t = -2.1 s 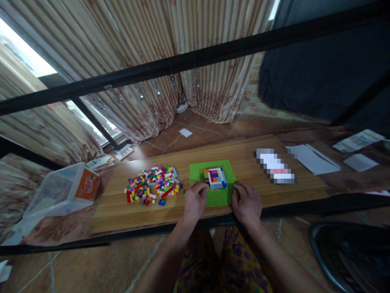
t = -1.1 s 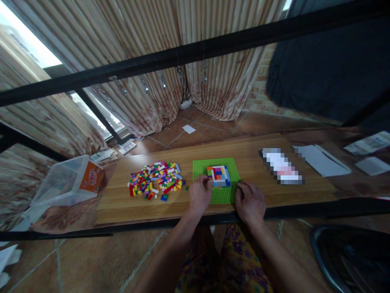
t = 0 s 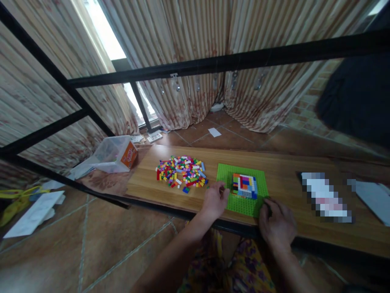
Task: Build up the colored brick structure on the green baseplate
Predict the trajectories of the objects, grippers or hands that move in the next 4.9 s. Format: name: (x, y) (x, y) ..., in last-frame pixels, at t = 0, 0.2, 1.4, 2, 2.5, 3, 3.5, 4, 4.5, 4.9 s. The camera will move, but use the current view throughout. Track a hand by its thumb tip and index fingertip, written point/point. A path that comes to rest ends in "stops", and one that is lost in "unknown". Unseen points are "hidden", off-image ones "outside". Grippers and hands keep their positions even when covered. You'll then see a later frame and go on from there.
left hand: (227, 190)/(227, 186) (201, 192)/(204, 190) (241, 196)/(244, 191) (238, 192)/(238, 189) (236, 187)/(234, 177) (238, 187)/(234, 178) (238, 188)/(235, 180) (193, 187)/(193, 182) (149, 177)/(148, 170) (157, 174)/(156, 169)
right hand: (264, 205)/(265, 200) (265, 205)/(265, 200) (265, 205)/(263, 199) (265, 205)/(263, 199) (265, 205)/(263, 199) (266, 205)/(264, 199) (265, 206)/(264, 200) (262, 203)/(261, 197) (246, 197)/(245, 192) (203, 183)/(200, 179)

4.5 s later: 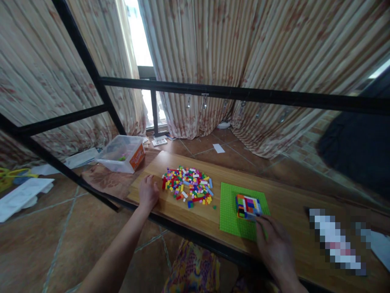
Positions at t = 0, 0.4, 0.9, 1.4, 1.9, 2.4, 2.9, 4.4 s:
small yellow brick: hidden hidden hidden (211, 192) (261, 217) (250, 209) (248, 208) hidden
left hand: (155, 183)/(155, 176) (163, 182)/(163, 176) stops
right hand: (256, 225)/(254, 218) (211, 201)/(208, 195) (210, 203)/(207, 201) (213, 196)/(209, 196) (265, 219)/(259, 216) (251, 210)/(246, 212) (251, 210)/(246, 212) (214, 206)/(209, 201)

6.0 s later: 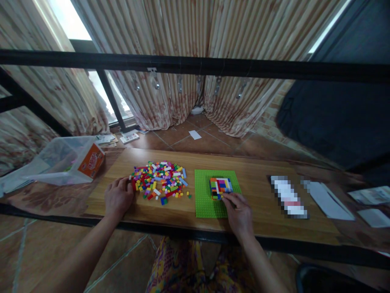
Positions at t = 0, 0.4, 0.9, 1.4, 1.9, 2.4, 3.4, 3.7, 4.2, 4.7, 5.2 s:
small yellow brick: (188, 193) (188, 193) (188, 193) (188, 193) (188, 193) (200, 194) (225, 197) (222, 194) stops
right hand: (224, 198)/(221, 196) (223, 197)/(219, 194) (226, 193)/(228, 189) (221, 192)/(226, 188) (218, 193)/(219, 188) (186, 193)/(185, 193) (228, 199)/(225, 197) (225, 197)/(221, 195) (227, 197)/(224, 193) (225, 195)/(225, 193) (223, 193)/(223, 194)

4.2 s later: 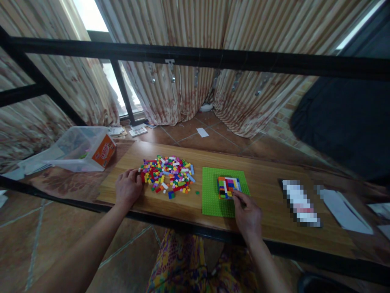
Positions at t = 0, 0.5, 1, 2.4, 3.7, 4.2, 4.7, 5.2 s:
right hand: (235, 196)/(232, 193) (233, 194)/(233, 192) (231, 193)/(231, 193) (183, 191)/(181, 192) (191, 198)/(187, 199) (181, 189)/(182, 185) (179, 186)/(180, 183) (182, 184)/(179, 180)

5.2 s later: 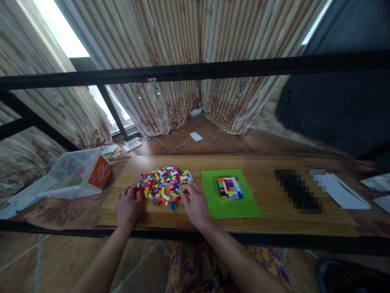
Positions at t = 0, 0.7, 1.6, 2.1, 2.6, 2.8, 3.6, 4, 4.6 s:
long red brick: hidden (204, 195) (221, 216) (214, 212) (206, 212) (206, 213) (207, 211) (215, 217) (229, 221)
small lime green brick: hidden (205, 190) (227, 213) (243, 194) (235, 191) (235, 192) (238, 194) stops
left hand: (139, 191)/(137, 187) (131, 191)/(129, 186) (227, 219)/(230, 213) (217, 214)/(216, 210) (207, 215)/(207, 210) (207, 216)/(208, 212) (209, 214)/(206, 210) (216, 220)/(213, 215) (226, 224)/(226, 223)
right hand: (183, 193)/(179, 189) (209, 194)/(206, 186) (227, 218)/(224, 210) (244, 197)/(242, 193) (236, 195)/(235, 192) (237, 197)/(233, 192) (242, 200)/(238, 191) (242, 225)/(235, 215) (236, 225)/(230, 218)

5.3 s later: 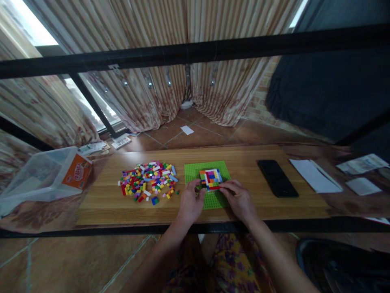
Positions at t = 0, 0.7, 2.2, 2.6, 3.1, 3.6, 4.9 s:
small yellow brick: hidden hidden (167, 198) (167, 198) (167, 196) (224, 193) (223, 184)
left hand: (203, 189)/(202, 182) (209, 187)/(201, 178) (129, 198)/(129, 195) (122, 196)/(125, 190) (126, 198)/(126, 190) stops
right hand: (221, 188)/(217, 187) (221, 187)/(220, 186) (215, 205)/(214, 205) (180, 202)/(176, 202) (167, 199)/(164, 199) (225, 195)/(224, 192) (223, 185)/(225, 184)

